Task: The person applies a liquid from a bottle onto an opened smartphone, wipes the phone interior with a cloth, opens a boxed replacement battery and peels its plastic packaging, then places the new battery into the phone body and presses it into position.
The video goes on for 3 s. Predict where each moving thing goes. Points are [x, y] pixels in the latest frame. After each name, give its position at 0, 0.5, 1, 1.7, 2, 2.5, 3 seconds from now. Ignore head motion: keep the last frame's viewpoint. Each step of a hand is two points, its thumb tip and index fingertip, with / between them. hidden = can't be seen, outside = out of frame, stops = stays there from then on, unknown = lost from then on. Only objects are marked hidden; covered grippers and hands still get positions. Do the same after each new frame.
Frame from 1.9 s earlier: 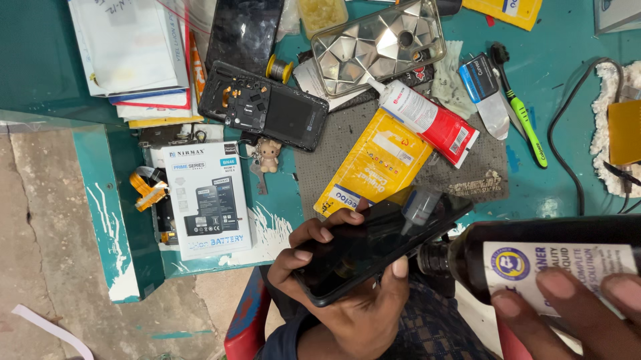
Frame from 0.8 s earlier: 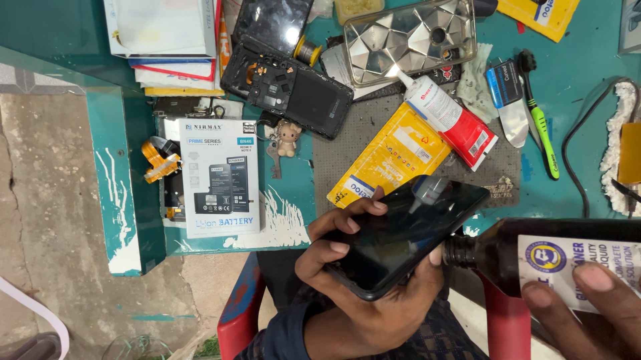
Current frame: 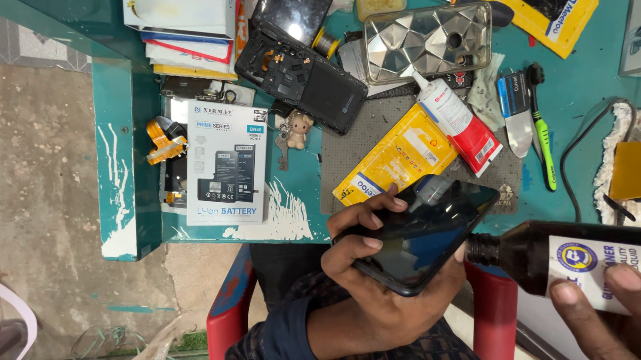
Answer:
black smartphone: [419, 233] [416, 231] [405, 235] [404, 240] [413, 240] [406, 232] [400, 224]
dark bottle of cleaner liquid: [571, 262] [572, 262] [566, 264] [558, 278] [559, 280] [557, 269] [546, 268]
left hand: [455, 250]/[375, 247] [449, 240]/[369, 240] [438, 246]/[351, 241] [437, 254]/[350, 249] [445, 252]/[360, 248] [432, 246]/[352, 236] [410, 238]/[338, 211]
right hand: [552, 298]/[563, 269] [550, 307]/[558, 278] [563, 315]/[530, 290] [561, 319]/[517, 301] [561, 317]/[526, 305] [572, 316]/[537, 291] [546, 307]/[509, 291]

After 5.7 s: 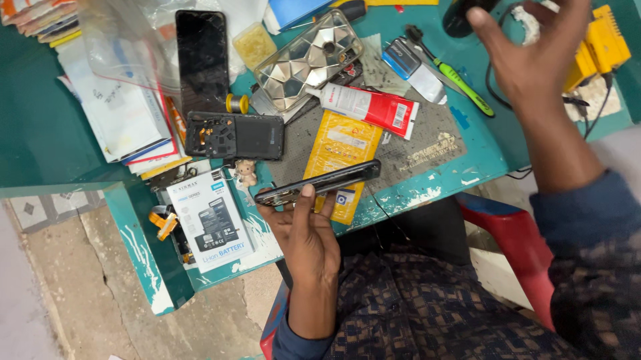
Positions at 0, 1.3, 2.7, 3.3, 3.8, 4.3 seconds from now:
black smartphone: [319, 183] [324, 169] [313, 142] [292, 135] [284, 134] [270, 144]
dark bottle of cleaner liquid: [469, 12] [446, 35] stops
black battery with white adhesive marks: hidden hidden [329, 174] [352, 196] [381, 185] [393, 143]
left hand: [309, 193]/[269, 179] [337, 169]/[281, 175] [273, 173]/[262, 153] [249, 163]/[244, 148] [245, 161]/[230, 147] [239, 172]/[217, 163]
right hand: [480, 28]/outside [362, 172]/[364, 168] [360, 182]/[367, 186] [378, 201]/[377, 197] [405, 194]/[406, 191] [412, 148]/[422, 152]

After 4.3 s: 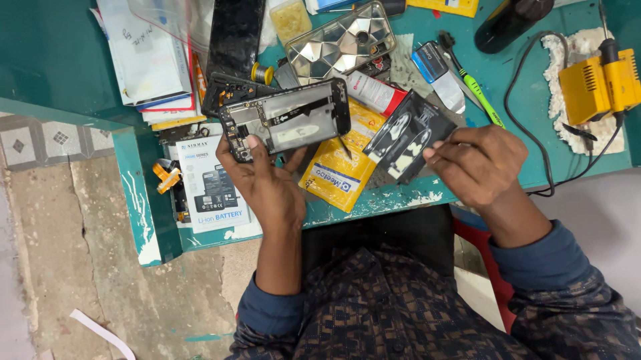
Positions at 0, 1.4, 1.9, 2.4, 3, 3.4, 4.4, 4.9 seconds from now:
black smartphone: [286, 119] [332, 153] [357, 117] [378, 138] [345, 160] [342, 152] stops
black battery with white adhesive marks: [411, 137] [452, 97] stops
yellow packet: [343, 163] [343, 163] [340, 166] [349, 174] [344, 184] [345, 174] stops
left hand: [252, 140]/[231, 128] [293, 156]/[282, 144] [366, 192]/[328, 163] [313, 190]/[317, 169] [322, 195]/[297, 172] [333, 189]/[318, 162] [339, 166]/[349, 146] [340, 169]/[350, 144]
right hand: [425, 149]/[434, 154] [358, 200]/[381, 100] [375, 167]/[403, 89] [392, 182]/[418, 117] [381, 212]/[394, 139] [369, 204]/[395, 142] [361, 154]/[365, 147] [363, 154]/[364, 149]

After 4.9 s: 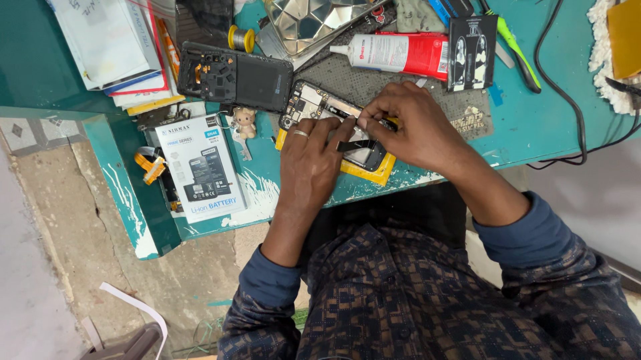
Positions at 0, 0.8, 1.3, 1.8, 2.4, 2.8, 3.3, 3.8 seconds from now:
left hand: [340, 144]/[349, 115] [338, 126]/[340, 119] [266, 130]/[280, 122] [279, 167]/[271, 170] [401, 167]/[385, 123] [406, 174]/[398, 150] [401, 174]/[394, 139] [408, 174]/[395, 131]
right hand: [365, 126]/[367, 119] [363, 127]/[366, 120] [365, 125]/[368, 120] [367, 125]/[371, 118] [384, 80]/[381, 73] [314, 123]/[320, 113] [334, 80]/[332, 78] [405, 58]/[421, 24]

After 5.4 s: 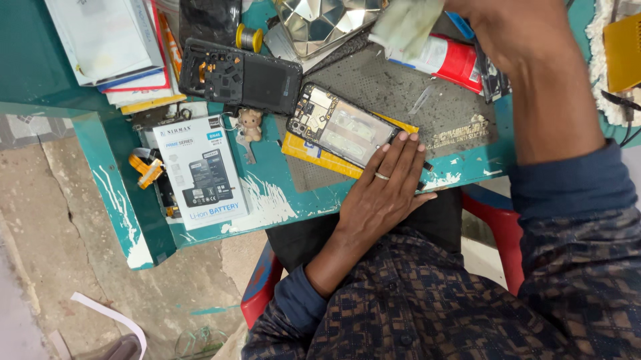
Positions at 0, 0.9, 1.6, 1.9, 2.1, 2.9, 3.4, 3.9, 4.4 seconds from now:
crumpled pale green cloth: [407, 25] [347, 122] [363, 108] [335, 142] [340, 137] [355, 155] [360, 133] [342, 134] [350, 129]
left hand: [435, 195]/[420, 144] [436, 196]/[414, 162] [436, 196]/[418, 147] [426, 195]/[421, 165] [432, 196]/[414, 161] [430, 193]/[414, 175] [436, 193]/[414, 163] [431, 192]/[422, 171] [438, 195]/[416, 153]
right hand: [436, 20]/[441, 6] [383, 150]/[356, 135] [372, 102]/[365, 83] [365, 171]/[339, 154] [344, 141]/[332, 132] [362, 167]/[357, 157] [357, 142]/[348, 132] [370, 159]/[346, 141] [362, 121]/[354, 108]

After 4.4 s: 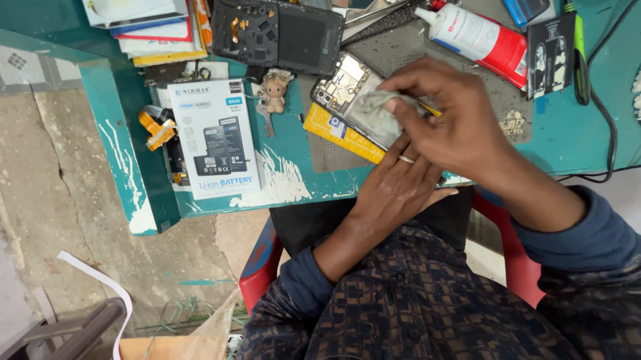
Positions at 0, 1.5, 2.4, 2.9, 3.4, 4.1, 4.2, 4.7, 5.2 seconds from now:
black smartphone: [364, 101] [364, 101] [364, 101] [365, 117] [369, 119] [374, 119] [374, 118] [386, 120] [391, 115]
yellow packet: [344, 135] [344, 135] [344, 135] [344, 135] [344, 135] [344, 135] [376, 153] [392, 149] [407, 137]
crumpled pale green cloth: [383, 110] [392, 125] hidden hidden [454, 70] [458, 142] [459, 141] [458, 132] [461, 96]
left hand: [455, 190]/[439, 145] [452, 191]/[435, 156] [447, 190]/[440, 164] [438, 183]/[448, 157] [444, 198]/[447, 144] [340, 146]/[310, 93] [340, 145]/[309, 94] [349, 167]/[322, 114] [364, 173]/[343, 96]
right hand: [395, 104]/[388, 88] [400, 141]/[385, 132] [371, 140]/[354, 121] [385, 161]/[370, 137] [459, 72]/[448, 66] [406, 190]/[448, 137] [403, 186]/[443, 138] [439, 152]/[445, 122] [448, 126]/[448, 104]

